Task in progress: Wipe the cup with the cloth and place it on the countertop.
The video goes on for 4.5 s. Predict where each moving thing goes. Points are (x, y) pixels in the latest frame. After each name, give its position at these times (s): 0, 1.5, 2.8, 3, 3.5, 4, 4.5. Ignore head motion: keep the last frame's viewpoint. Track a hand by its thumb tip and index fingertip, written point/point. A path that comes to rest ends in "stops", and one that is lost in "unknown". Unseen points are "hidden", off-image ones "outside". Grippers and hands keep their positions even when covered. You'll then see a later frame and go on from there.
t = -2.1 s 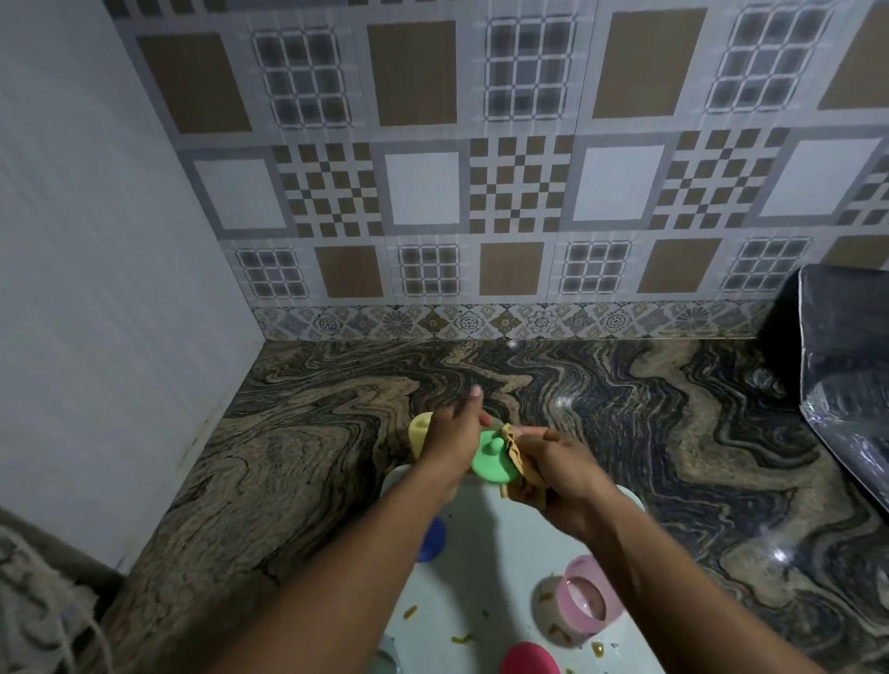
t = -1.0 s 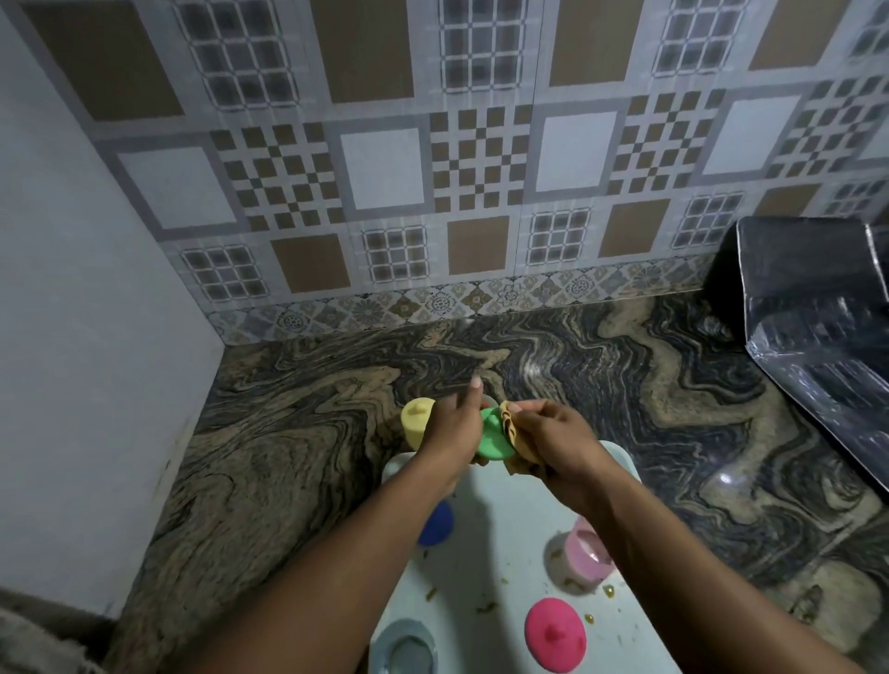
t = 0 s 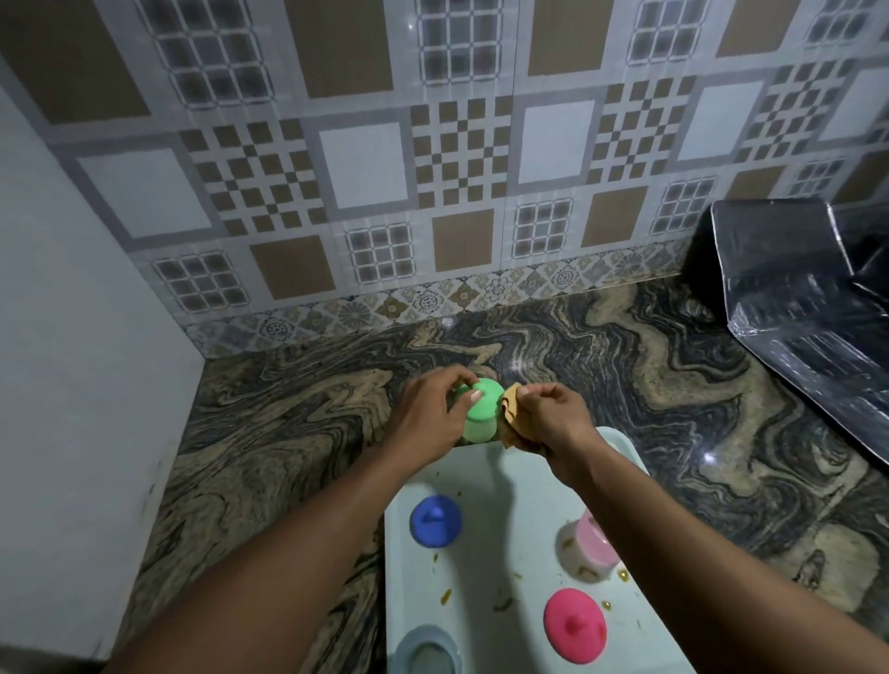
yellow-orange cloth: (514, 417) (552, 426) (542, 430) (546, 428) (682, 437) (701, 471) (644, 511)
translucent pink cup: (593, 542) (593, 542) (593, 542) (593, 542) (593, 542) (612, 489) (627, 467)
left hand: (476, 390)/(474, 384) (488, 401)/(486, 386) (493, 407)/(487, 387) (494, 408)/(488, 384) (614, 494)/(599, 470) (624, 477)/(615, 478) (627, 437)/(643, 438)
right hand: (520, 392)/(517, 398) (562, 404)/(558, 404) (548, 405)/(526, 412) (555, 400)/(544, 413) (688, 389)/(675, 413) (697, 454)/(679, 445) (645, 437)/(591, 448)

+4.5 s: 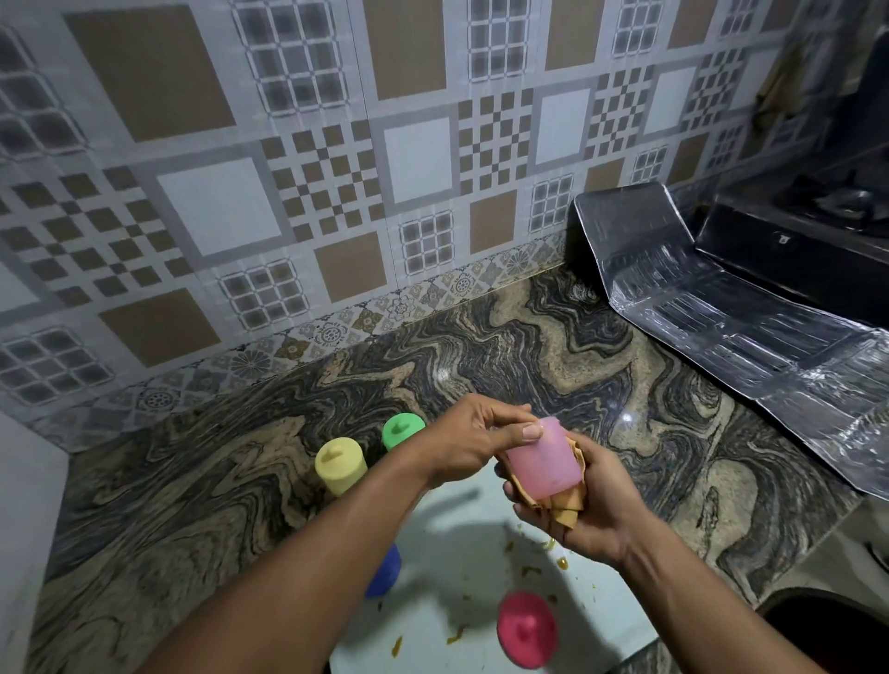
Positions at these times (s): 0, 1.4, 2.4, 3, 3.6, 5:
yellow-orange cloth: (563, 500) (559, 396) hidden (527, 388) (525, 391) (517, 397)
translucent pink cup: (543, 460) (534, 410) (532, 413) (530, 423) (527, 423) (521, 429)
left hand: (534, 433)/(549, 431) (531, 388)/(525, 393) (545, 449)/(533, 384) (538, 455)/(518, 382) (540, 451)/(518, 390) (535, 461)/(513, 390)
right hand: (550, 429)/(506, 451) (565, 379)/(528, 388) (560, 378)/(534, 374) (554, 382)/(530, 387) (553, 379)/(529, 394) (547, 385)/(522, 399)

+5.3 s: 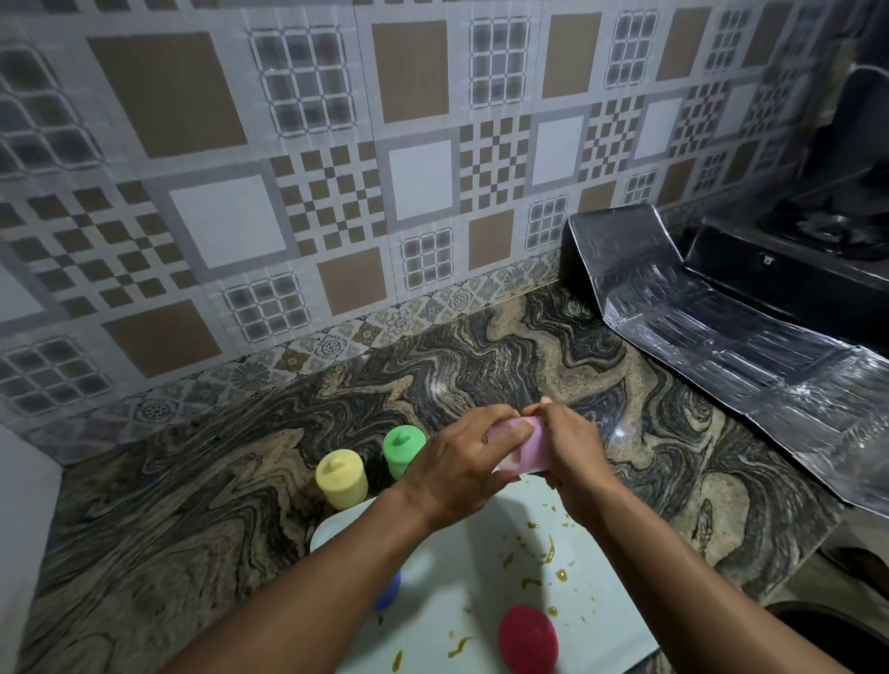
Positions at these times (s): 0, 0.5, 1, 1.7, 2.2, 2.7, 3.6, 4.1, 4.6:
yellow-orange cloth: (534, 427) (560, 455) (571, 477) (600, 517) (587, 526) (532, 507) (546, 476) (545, 480) (550, 490)
translucent pink cup: (524, 445) (468, 427) (461, 435) (446, 430) stops
bright pink lid: (528, 639) (528, 639) (528, 639) (532, 650) (532, 568) (518, 507) (534, 490) (524, 488) (527, 497)
left hand: (522, 468)/(526, 421) (465, 447)/(471, 394) (453, 447)/(464, 407) (552, 638)/(515, 591) (518, 562)/(510, 546) (515, 495)/(502, 487) (517, 452)/(511, 467) (526, 449)/(519, 469) (532, 425)/(512, 476)
right hand: (544, 407)/(521, 417) (579, 415)/(551, 432) (591, 434)/(562, 448) (617, 456)/(586, 485) (599, 525)/(562, 513) (560, 540)/(528, 514) (537, 455)/(537, 458) (529, 456)/(526, 456) (526, 465)/(525, 467)

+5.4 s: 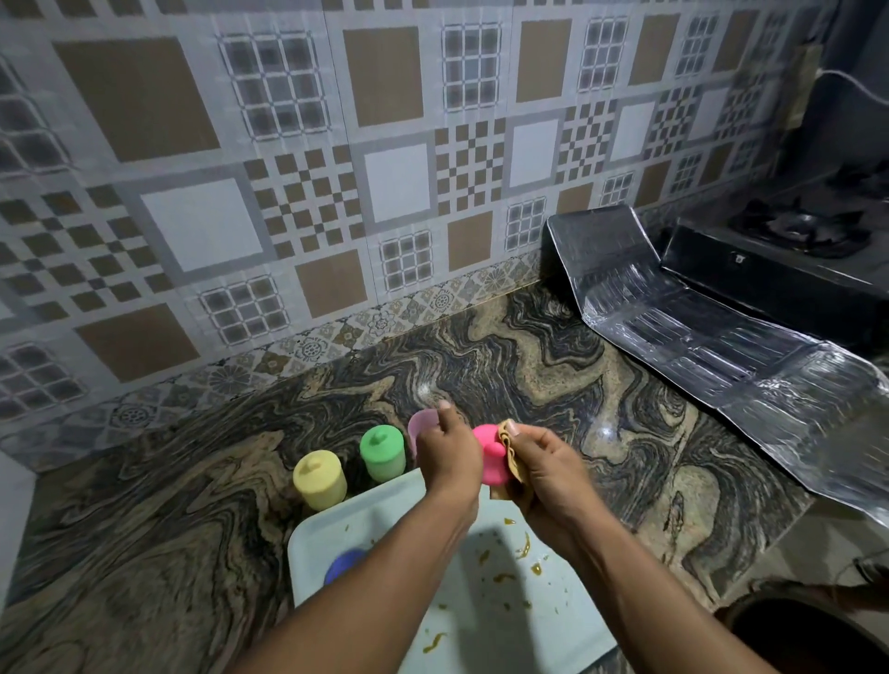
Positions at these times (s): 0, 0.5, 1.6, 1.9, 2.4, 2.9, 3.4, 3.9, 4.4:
yellow-orange cloth: (513, 459) (506, 461) (504, 463) (504, 446) (499, 446) (517, 446) (505, 455) (516, 470) (512, 472)
bright pink lid: (490, 454) (482, 448) (481, 458) (482, 438) (478, 430) (493, 433) (481, 443) (431, 420) (432, 425)
left hand: (443, 395)/(469, 428) (440, 396)/(461, 430) (439, 402)/(463, 431) (436, 377)/(461, 415) (428, 385)/(453, 413) (503, 433)/(497, 420) (476, 432)/(476, 425) (431, 415)/(430, 406) (432, 419)/(432, 410)
right hand: (502, 426)/(500, 434) (496, 428)/(487, 432) (495, 430)/(492, 437) (492, 409)/(489, 418) (493, 411)/(491, 418) (520, 417)/(519, 422) (511, 424)/(508, 432) (533, 431)/(498, 438) (526, 433)/(499, 444)

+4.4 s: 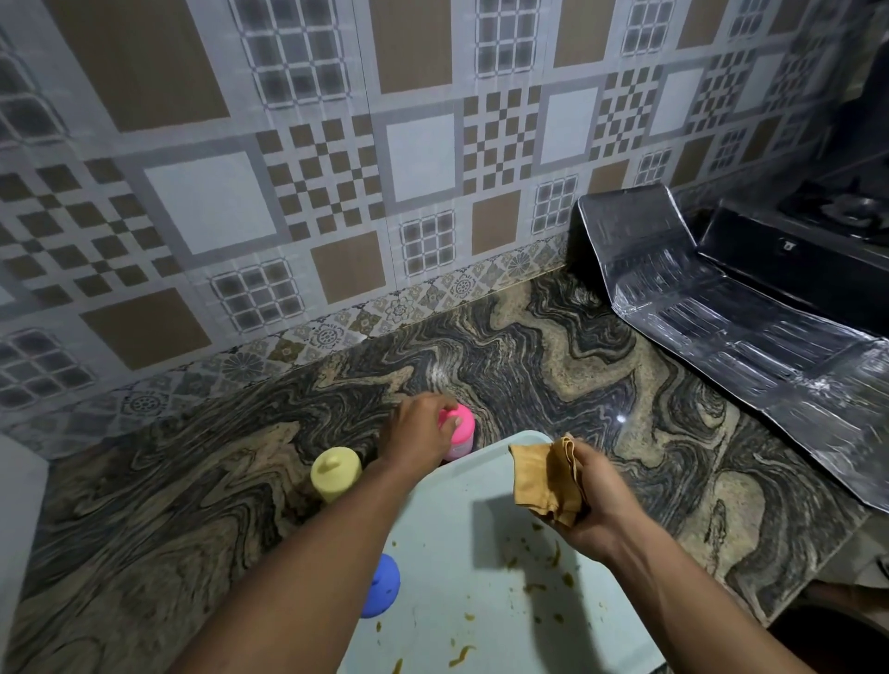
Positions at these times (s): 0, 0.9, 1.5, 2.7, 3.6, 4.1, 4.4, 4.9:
yellow-orange cloth: (546, 479) (540, 490) (534, 493) (554, 614) (529, 547) (525, 492) (520, 477) (513, 466)
translucent blue cup: hidden hidden outside outside (533, 516) (515, 457) (510, 440) (502, 431)
left hand: (457, 417)/(457, 406) (458, 416)/(453, 414) (454, 432)/(444, 412) (423, 646)/outside (521, 459)/(531, 488) (531, 423)/(527, 435) (522, 400)/(519, 414) (507, 392)/(512, 395)
right hand: (561, 437)/(532, 448) (545, 452)/(520, 454) (564, 420)/(510, 473) (558, 555)/(535, 572) (540, 451)/(494, 487) (527, 422)/(478, 433) (534, 408)/(490, 419) (533, 391)/(496, 406)

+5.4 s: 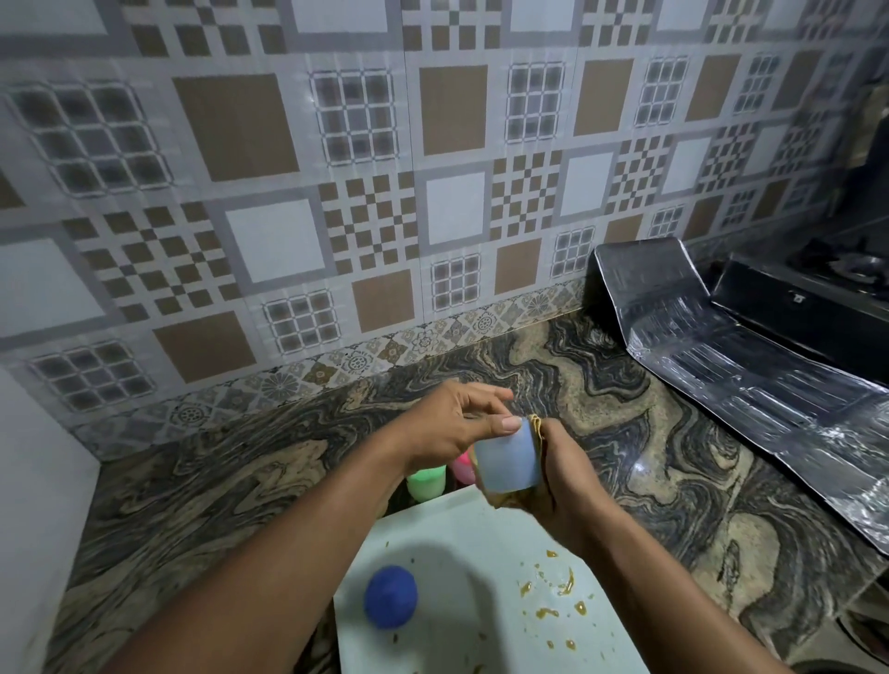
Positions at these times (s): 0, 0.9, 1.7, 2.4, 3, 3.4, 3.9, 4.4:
yellow-orange cloth: (522, 492) (545, 468) hidden hidden hidden hidden hidden hidden
translucent blue cup: (506, 456) (520, 435) (534, 450) (537, 452) (530, 454) (526, 454) (529, 454) (539, 468)
left hand: (517, 418)/(521, 426) (525, 462)/(523, 397) (541, 483)/(528, 404) (533, 484)/(536, 419) (543, 479)/(525, 420) (536, 485)/(518, 424) (523, 487)/(524, 431) (525, 496)/(540, 445)
right hand: (532, 423)/(497, 436) (549, 412)/(523, 404) (550, 416)/(532, 413) (551, 421)/(529, 420) (551, 423)/(530, 421) (545, 423)/(527, 421) (545, 423)/(525, 421) (557, 433)/(540, 433)

